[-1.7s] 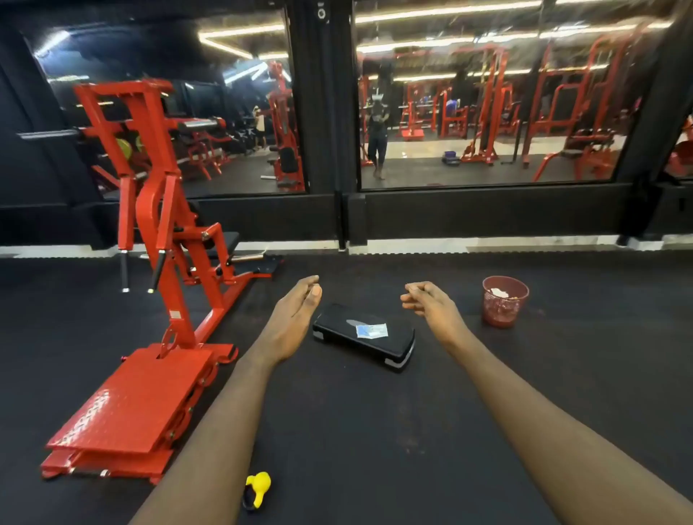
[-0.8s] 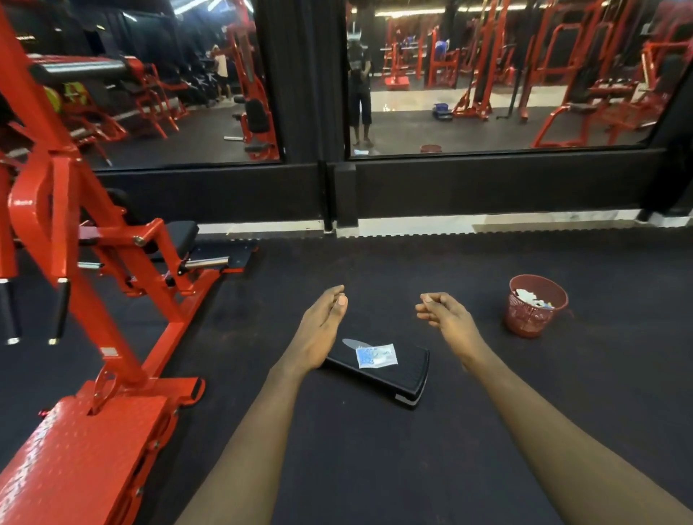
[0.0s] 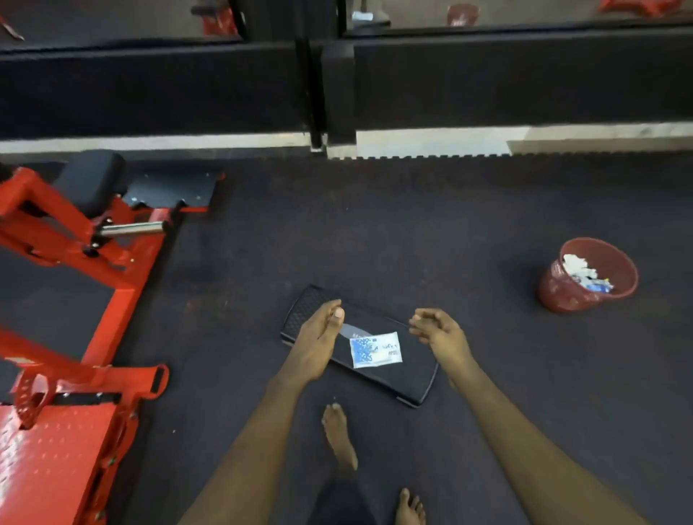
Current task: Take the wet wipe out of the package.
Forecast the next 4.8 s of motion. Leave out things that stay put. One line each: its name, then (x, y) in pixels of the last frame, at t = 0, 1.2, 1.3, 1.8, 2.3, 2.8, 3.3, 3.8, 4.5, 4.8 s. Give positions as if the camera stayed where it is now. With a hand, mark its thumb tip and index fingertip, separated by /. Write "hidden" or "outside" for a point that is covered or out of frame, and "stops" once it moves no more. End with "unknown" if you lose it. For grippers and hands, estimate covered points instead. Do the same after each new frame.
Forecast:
left hand: (343, 308)/(343, 300) (370, 352)/(367, 339) (370, 352)/(368, 339) (371, 354)/(367, 344) (367, 353)/(365, 347) (370, 342)/(375, 339) (367, 355)/(372, 339) (361, 355)/(363, 338) (362, 355)/(369, 335) (368, 348)/(373, 340)
right hand: (412, 319)/(413, 315) (385, 353)/(387, 340) (386, 353)/(386, 339) (386, 353)/(384, 341) (386, 355)/(384, 341) (379, 358)/(386, 346) (382, 352)/(384, 349) (374, 347)/(379, 339) (377, 343)/(378, 343) (374, 346)/(376, 345)

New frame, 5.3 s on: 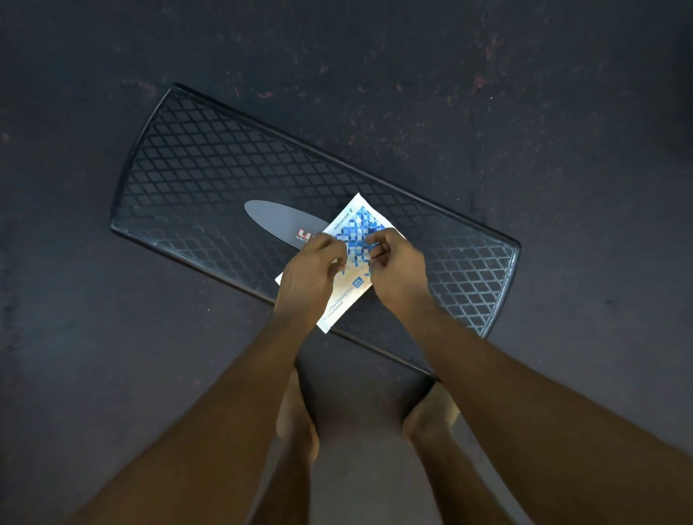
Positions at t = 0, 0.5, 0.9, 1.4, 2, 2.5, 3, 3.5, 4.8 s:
left hand: (333, 266)/(338, 268) (304, 296)/(309, 294) (307, 297)/(307, 300) (309, 297)/(307, 301) (311, 296)/(309, 297) (309, 297)/(309, 294) (315, 297)/(312, 299) (316, 297)/(317, 290) (340, 263)/(333, 223)
right hand: (386, 258)/(370, 244) (353, 273)/(359, 256) (345, 264)/(349, 262) (343, 263)/(350, 261) (344, 267)/(350, 263) (343, 272)/(348, 261) (358, 277)/(356, 272) (355, 276)/(346, 259) (415, 197)/(429, 191)

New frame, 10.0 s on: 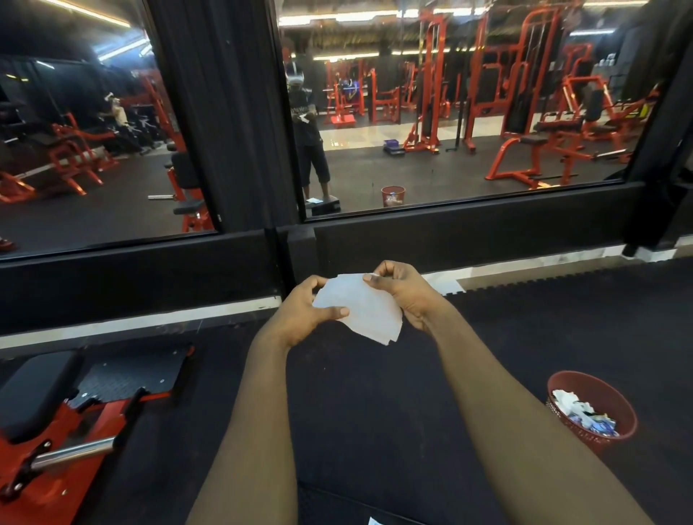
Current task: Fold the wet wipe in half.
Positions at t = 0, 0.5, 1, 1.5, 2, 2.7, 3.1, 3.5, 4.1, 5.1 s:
white wet wipe: (361, 306) (359, 311) (351, 309) (349, 298) (350, 291) (369, 291) (352, 294) (339, 290) (302, 326) hidden
left hand: (348, 306)/(338, 288) (342, 295)/(323, 270) (331, 294)/(332, 282) (330, 277)/(335, 275) (334, 278)/(335, 268) (352, 278)/(350, 273) (340, 282)/(342, 284) (318, 287)/(323, 277) (279, 328)/(282, 328) unknown
right hand: (364, 278)/(373, 283) (373, 297)/(378, 285) (370, 298)/(375, 290) (375, 287)/(368, 284) (369, 283)/(370, 282) (365, 267)/(361, 273) (356, 302)/(357, 293) (355, 288)/(356, 282) (308, 320)/(308, 309) outside

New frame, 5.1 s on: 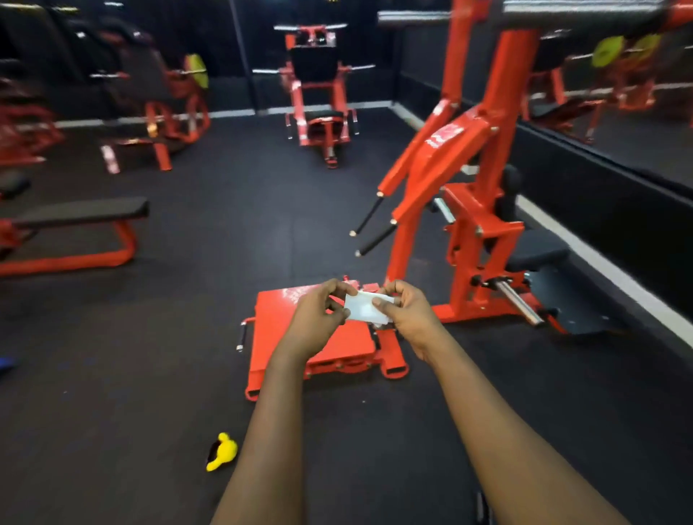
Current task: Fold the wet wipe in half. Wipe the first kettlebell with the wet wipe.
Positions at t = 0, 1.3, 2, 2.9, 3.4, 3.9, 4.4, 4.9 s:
white wet wipe: (368, 307) (142, 398) (221, 477) (268, 486) (273, 424) (268, 455) (262, 451) (245, 446)
yellow kettlebell with black handle: hidden (273, 462) (273, 462) (273, 462) (273, 462) (277, 459) (272, 458) (258, 454)
left hand: (337, 316)/(349, 299) (149, 416)/(131, 407) (247, 476)/(235, 492) (275, 487)/(270, 497) (284, 427)/(278, 432) (286, 460)/(292, 469) (279, 462)/(284, 466) (251, 461)/(250, 466)
right hand: (371, 302)/(375, 299) (137, 398)/(135, 399) (220, 476)/(217, 479) (263, 485)/(266, 485) (269, 422)/(274, 423) (264, 454)/(267, 457) (260, 450)/(261, 453) (244, 445)/(244, 447)

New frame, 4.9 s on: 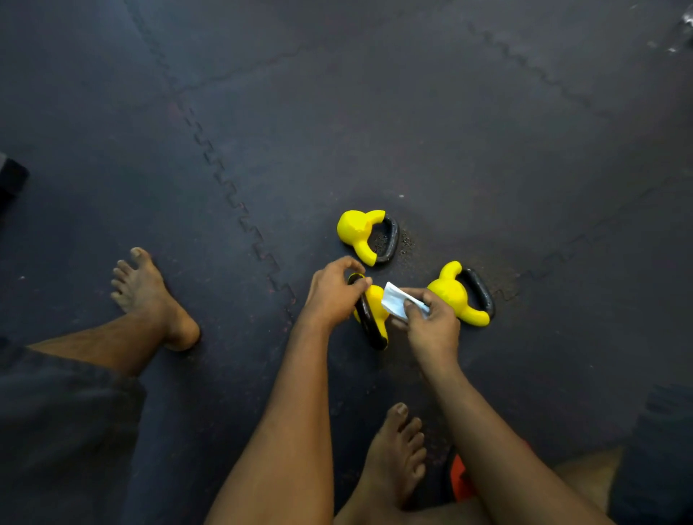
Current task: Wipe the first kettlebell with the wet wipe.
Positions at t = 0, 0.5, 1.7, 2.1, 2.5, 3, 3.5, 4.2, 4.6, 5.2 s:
white wet wipe: (403, 302) (397, 272) (400, 278) (392, 280) (390, 280) (402, 284) (400, 281) (404, 275) (395, 275) (403, 271)
yellow kettlebell with black handle: (370, 310) (378, 295) (378, 293) (376, 299) (373, 301) (377, 306) (377, 303) (379, 300) stops
left hand: (367, 280)/(363, 275) (378, 256)/(389, 256) (366, 267)/(373, 266) (367, 278)/(372, 278) (357, 284)/(363, 284) (364, 293)/(366, 294) (367, 289)/(371, 289) (370, 286)/(373, 291) (366, 288)/(370, 292) (368, 292)/(369, 297)
right hand: (409, 305)/(400, 295) (402, 283)/(396, 260) (394, 304)/(398, 271) (393, 303)/(398, 273) (388, 301)/(391, 273) (398, 299)/(402, 276) (397, 303)/(402, 276) (393, 297)/(403, 270) (383, 297)/(395, 269) (401, 276)/(407, 266)

